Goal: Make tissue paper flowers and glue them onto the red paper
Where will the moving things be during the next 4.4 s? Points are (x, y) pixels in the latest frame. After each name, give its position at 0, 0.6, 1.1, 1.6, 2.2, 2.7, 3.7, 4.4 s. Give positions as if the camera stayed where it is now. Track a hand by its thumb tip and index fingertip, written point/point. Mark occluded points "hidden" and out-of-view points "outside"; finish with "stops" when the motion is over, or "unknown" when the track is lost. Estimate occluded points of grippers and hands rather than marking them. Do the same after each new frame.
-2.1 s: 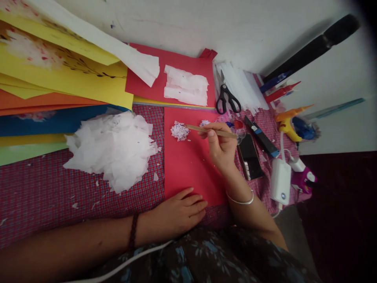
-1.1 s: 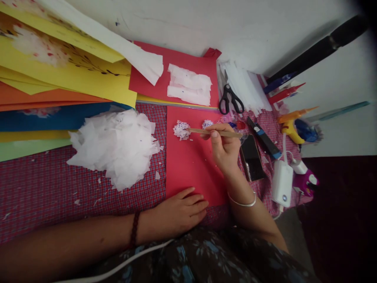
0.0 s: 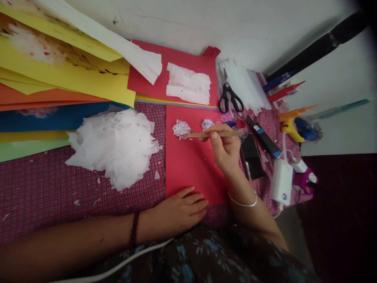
pointed wooden stick: (213, 134) (214, 131) (211, 133) (216, 134) (208, 134) (206, 134) (203, 130) (205, 126)
right hand: (211, 132)/(204, 134) (212, 128)/(205, 131) (209, 131)/(202, 134) (214, 131)/(206, 133) (205, 133)/(199, 134) (204, 133)/(197, 133) (202, 131)/(195, 131) (204, 127)/(197, 128)

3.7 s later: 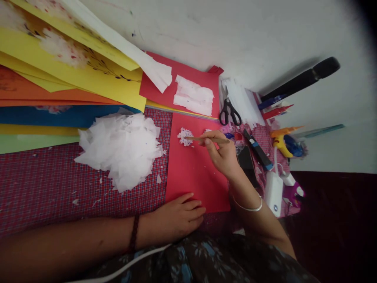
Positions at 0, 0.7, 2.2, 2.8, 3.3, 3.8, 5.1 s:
pointed wooden stick: (207, 139) (210, 136) (257, 134) (196, 118) (198, 118) (198, 120) (221, 169)
left hand: (196, 226)/(202, 220) (195, 226)/(202, 220) (196, 226)/(203, 220) (197, 224)/(203, 220) (197, 225)/(203, 221) (197, 225)/(202, 220) (165, 242)/(175, 231)
right hand: (206, 140)/(200, 139) (209, 137)/(202, 137) (256, 130)/(248, 132) (191, 117)/(191, 128) (193, 117)/(193, 128) (194, 118)/(191, 128) (229, 151)/(224, 163)

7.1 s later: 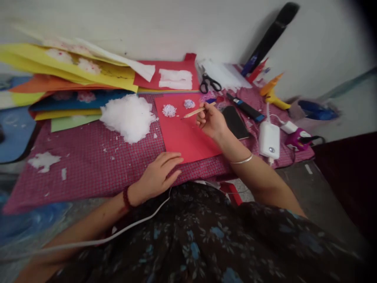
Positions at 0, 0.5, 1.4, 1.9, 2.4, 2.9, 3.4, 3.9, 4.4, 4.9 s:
pointed wooden stick: (196, 112) (198, 120) (190, 114) (193, 117) (191, 117) (191, 105) (191, 105) (189, 104) (189, 105) (190, 109)
left hand: (177, 171)/(182, 163) (124, 193)/(124, 171) (183, 165)/(192, 153) (184, 163)/(192, 152) (183, 162)/(189, 154) (183, 161)/(189, 153) (182, 158)/(190, 152) stops
right hand: (204, 101)/(203, 107) (203, 111)/(202, 115) (198, 107)/(197, 110) (200, 106)/(197, 111) (196, 109)/(196, 112) (201, 106)/(198, 103) (201, 107)/(199, 106) (201, 107)/(197, 105) (200, 105)/(195, 106) (202, 104)/(196, 107)

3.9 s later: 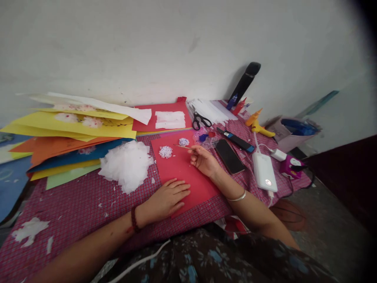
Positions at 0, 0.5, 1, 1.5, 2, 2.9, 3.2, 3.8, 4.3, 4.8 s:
pointed wooden stick: (186, 147) (186, 148) (187, 150) (186, 150) (186, 151) (188, 150) (189, 151) (188, 153) stops
small torn white tissue scrap: (30, 230) (30, 230) (30, 230) (30, 230) (30, 230) (30, 230) (30, 230) (30, 230) (34, 226) (16, 239)
left hand: (184, 203)/(191, 194) (184, 201)/(191, 194) (182, 200)/(191, 193) (184, 201)/(191, 194) (184, 202)/(192, 194) (185, 204)/(192, 193) (186, 204)/(192, 194) (167, 211)/(168, 209) (42, 223)/(46, 215) (20, 231)/(20, 233)

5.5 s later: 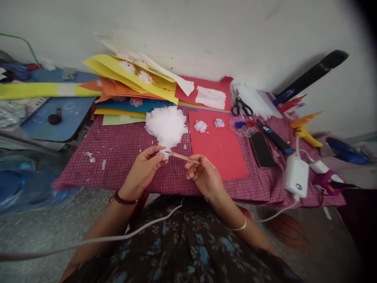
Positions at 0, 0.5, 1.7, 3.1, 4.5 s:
pointed wooden stick: (184, 158) (184, 161) (177, 167) (181, 167) (181, 168)
small torn white tissue scrap: (164, 154) (167, 155) (165, 162) (165, 162) (162, 164)
left hand: (167, 154)/(164, 149) (168, 156)/(166, 151) (167, 157)/(160, 155) (171, 161)/(173, 156) (169, 164)/(169, 161)
right hand: (202, 157)/(192, 159) (200, 161)/(190, 162) (195, 170)/(185, 168) (196, 169)/(188, 168) (194, 173)/(185, 172)

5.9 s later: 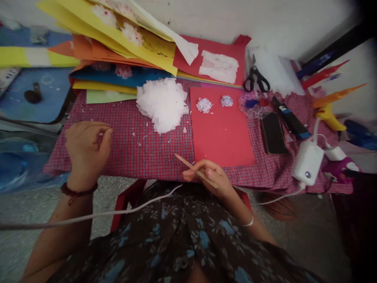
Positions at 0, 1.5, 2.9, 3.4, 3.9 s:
pointed wooden stick: (196, 171) hidden (269, 193) (260, 185) hidden
left hand: (109, 132)/(113, 134) (246, 184)/(249, 185) (241, 188)/(246, 186) (243, 187)/(246, 186) (244, 186)/(248, 186)
right hand: (202, 170)/(193, 170) (268, 199)/(258, 182) (273, 210)/(266, 192) (260, 192)/(258, 190) (267, 195)/(258, 178)

